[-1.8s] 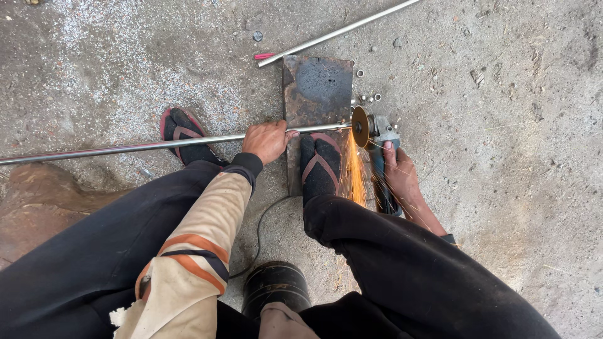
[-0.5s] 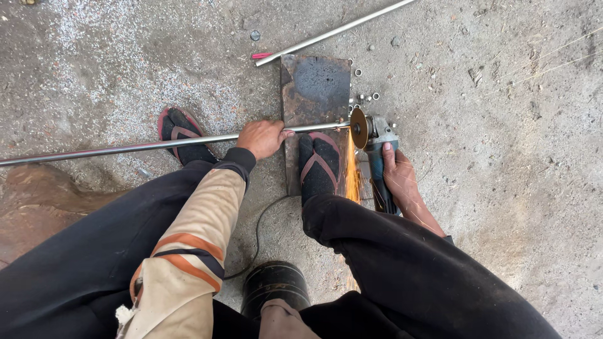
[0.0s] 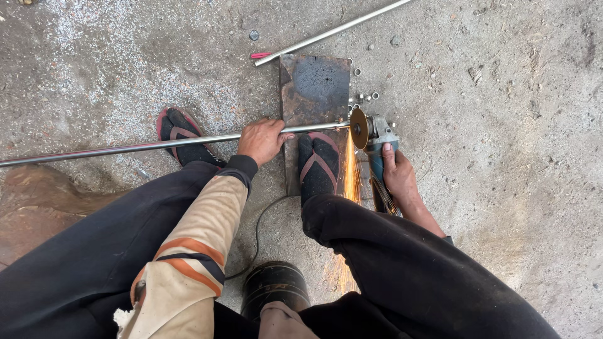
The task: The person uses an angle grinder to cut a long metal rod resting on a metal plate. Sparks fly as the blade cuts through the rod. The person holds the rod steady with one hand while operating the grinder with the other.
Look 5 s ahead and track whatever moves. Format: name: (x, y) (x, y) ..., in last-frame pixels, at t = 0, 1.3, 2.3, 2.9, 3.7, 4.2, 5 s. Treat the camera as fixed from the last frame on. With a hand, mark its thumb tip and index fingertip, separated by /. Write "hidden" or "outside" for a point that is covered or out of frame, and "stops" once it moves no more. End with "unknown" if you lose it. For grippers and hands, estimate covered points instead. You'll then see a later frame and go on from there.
left hand: (293, 136)/(278, 132) (292, 134)/(276, 133) (292, 136)/(278, 133) (291, 134)/(278, 133) (292, 136)/(279, 134) (288, 136)/(276, 133) (280, 129)/(263, 135)

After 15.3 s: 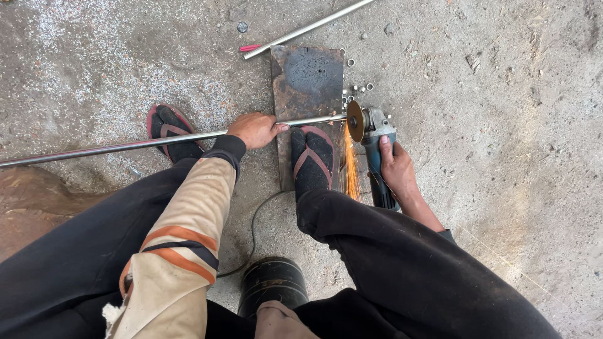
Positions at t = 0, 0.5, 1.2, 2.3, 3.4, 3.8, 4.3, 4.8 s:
left hand: (287, 126)/(270, 132) (287, 127)/(269, 130) (273, 122)/(260, 129) (275, 127)/(262, 126) (277, 126)/(265, 125) stops

